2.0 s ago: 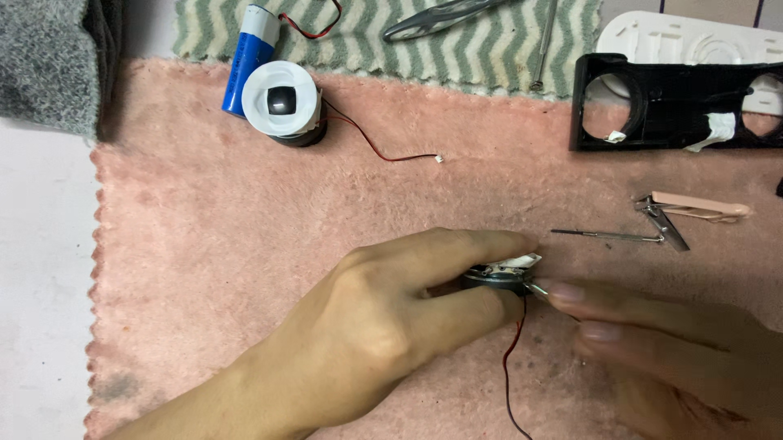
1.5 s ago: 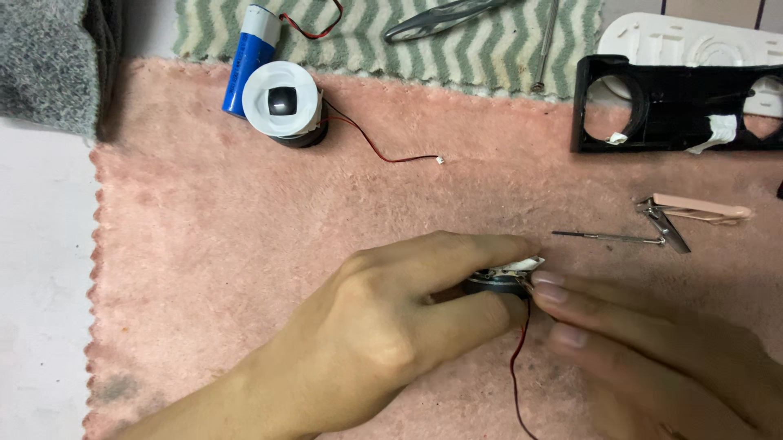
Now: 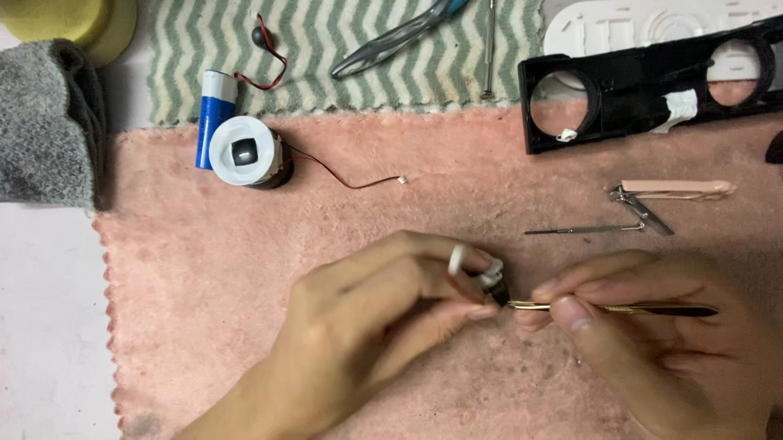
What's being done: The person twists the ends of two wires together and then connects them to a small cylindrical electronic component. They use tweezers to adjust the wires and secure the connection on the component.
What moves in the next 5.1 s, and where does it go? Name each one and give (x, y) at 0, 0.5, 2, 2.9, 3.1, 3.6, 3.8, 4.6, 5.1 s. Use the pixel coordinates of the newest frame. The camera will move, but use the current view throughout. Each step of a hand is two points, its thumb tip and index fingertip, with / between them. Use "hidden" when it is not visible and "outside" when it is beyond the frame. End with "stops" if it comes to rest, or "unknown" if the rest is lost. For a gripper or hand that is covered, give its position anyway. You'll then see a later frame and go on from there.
small round speaker with red-black wire: (492, 284) (476, 297) (457, 303) stops
gold metal tweezers: (614, 308) (611, 309) (587, 307) (593, 302) (592, 301) (596, 297) (603, 296) (603, 298) (616, 296)
left hand: (483, 322)/(477, 304) (474, 290)/(463, 279) (468, 287)/(458, 278) (462, 285)/(455, 278) (461, 285)/(455, 279) (463, 285)/(457, 279) (465, 285)/(458, 275) (464, 286)/(458, 276) (460, 270)/(479, 206)
right hand: (560, 312)/(590, 307) (572, 305)/(600, 299) (543, 299)/(580, 304) (557, 282)/(580, 309) (556, 288)/(588, 303) (534, 273)/(555, 306) (557, 272)/(583, 308) (550, 280)/(570, 300) (584, 270)/(575, 291)

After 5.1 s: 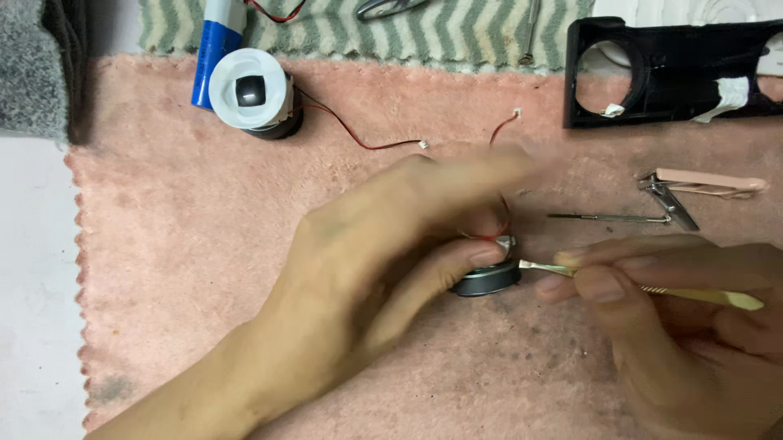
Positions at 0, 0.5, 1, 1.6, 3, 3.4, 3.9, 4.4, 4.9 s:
small round speaker with red-black wire: (487, 273) (483, 276) (479, 280) (480, 282) (473, 289) stops
gold metal tweezers: (641, 286) (619, 298) (604, 288) (622, 273) (610, 300) (621, 316) (592, 329) (612, 337) (602, 332)
left hand: (493, 240)/(530, 166) (483, 255)/(537, 237) (489, 256)/(505, 243) (489, 254)/(510, 239) (490, 255)/(510, 237) (494, 258)/(506, 241) stops
right hand: (608, 257)/(596, 277) (558, 276)/(606, 276) (568, 270)/(573, 293) (595, 242)/(569, 264) (554, 272)/(560, 262) (570, 277)/(580, 275) (543, 291)/(545, 280) (563, 303)/(576, 282) (550, 290)/(565, 278)

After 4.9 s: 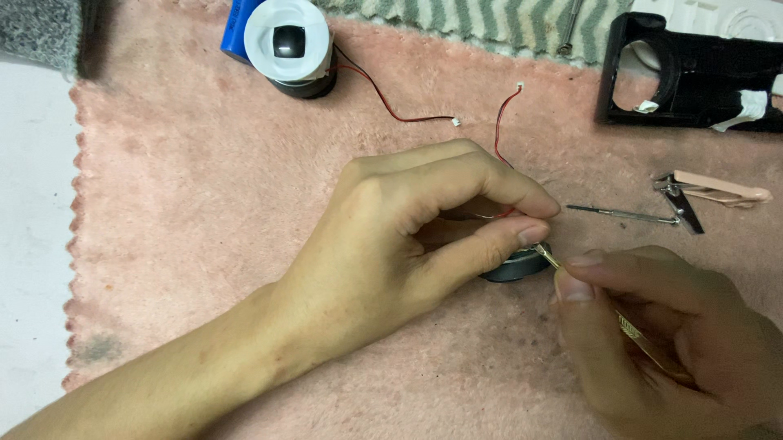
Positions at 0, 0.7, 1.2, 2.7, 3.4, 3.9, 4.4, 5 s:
small round speaker with red-black wire: (516, 260) (517, 261) (520, 262) (544, 245) (535, 249) (535, 251) (528, 252) (527, 248)
gold metal tweezers: (618, 318) (631, 312) (624, 311) (627, 284) (581, 277) (588, 263) (528, 261) (510, 254)
left hand: (536, 230)/(548, 219) (538, 230)/(548, 219) (538, 233)/(550, 221) (543, 236)/(549, 219) (532, 225)/(534, 209) (541, 224)/(563, 206) (533, 215)/(546, 167) (534, 211)/(543, 162)
right hand: (567, 276)/(586, 264) (598, 261)/(586, 257) (580, 265)/(574, 259) (551, 278)/(573, 245) (543, 285)/(557, 243) (570, 276)/(587, 230) (543, 299)/(544, 241) (549, 303)/(525, 261)

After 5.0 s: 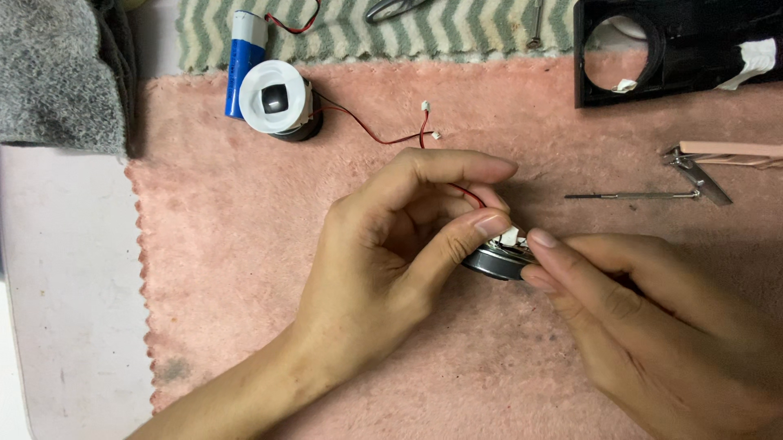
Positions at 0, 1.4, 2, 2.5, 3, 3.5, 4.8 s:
small round speaker with red-black wire: (499, 255) (490, 257) (484, 261) (492, 258) (496, 257) (495, 259) (500, 263)
gold metal tweezers: (519, 253) hidden (579, 318) (601, 303) (631, 282) (614, 299) (630, 285)
left hand: (498, 220)/(506, 171) (489, 222)/(493, 162) (487, 224)/(493, 163) (496, 225)/(493, 163) (498, 224)/(496, 164) (503, 231)/(501, 172) (511, 238)/(500, 178)
right hand: (563, 298)/(536, 258) (617, 237)/(585, 225) (587, 281)/(531, 249) outside/(657, 238) (634, 277)/(581, 283) (602, 285)/(554, 279) (656, 294)/(590, 294)

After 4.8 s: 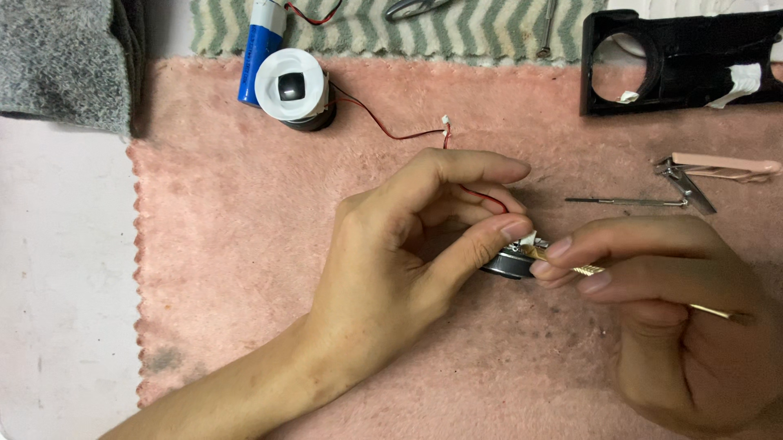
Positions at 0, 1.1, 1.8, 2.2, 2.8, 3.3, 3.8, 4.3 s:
small round speaker with red-black wire: (513, 257) (529, 255) (533, 259) (537, 280) (559, 280) (536, 255) (539, 249) (542, 251)
gold metal tweezers: (630, 282) (600, 265) (606, 244) (695, 270) (667, 274) (695, 263) (717, 253) (713, 254)
left hand: (524, 232)/(516, 175) (533, 240)/(515, 143) (529, 257)/(526, 137) (534, 262)/(533, 151) (552, 275)/(528, 85) (556, 299)/(551, 129) (559, 292)/(553, 163) (561, 292)/(550, 179)
right hand: (655, 290)/(590, 291) (512, 285)/(536, 220) (522, 282)/(548, 210) (571, 255)/(586, 216) (547, 243)/(562, 212) (610, 243)/(633, 229) (604, 241)/(664, 229) (618, 226)/(691, 126)

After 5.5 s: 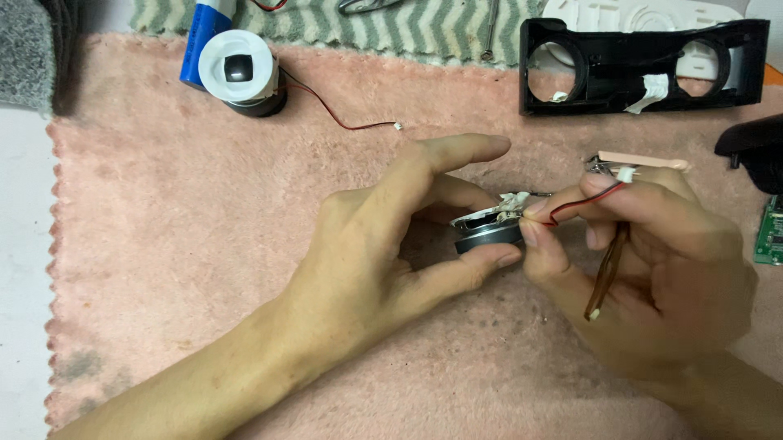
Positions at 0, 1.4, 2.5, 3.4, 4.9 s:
left hand: (513, 265)/(495, 151) (487, 256)/(491, 233) (490, 256)/(495, 237) (482, 238)/(452, 233) (498, 245)/(495, 237)
right hand: (534, 231)/(575, 183) (524, 245)/(587, 211) (519, 252)/(553, 241) (511, 256)/(541, 242) (511, 252)/(542, 247)

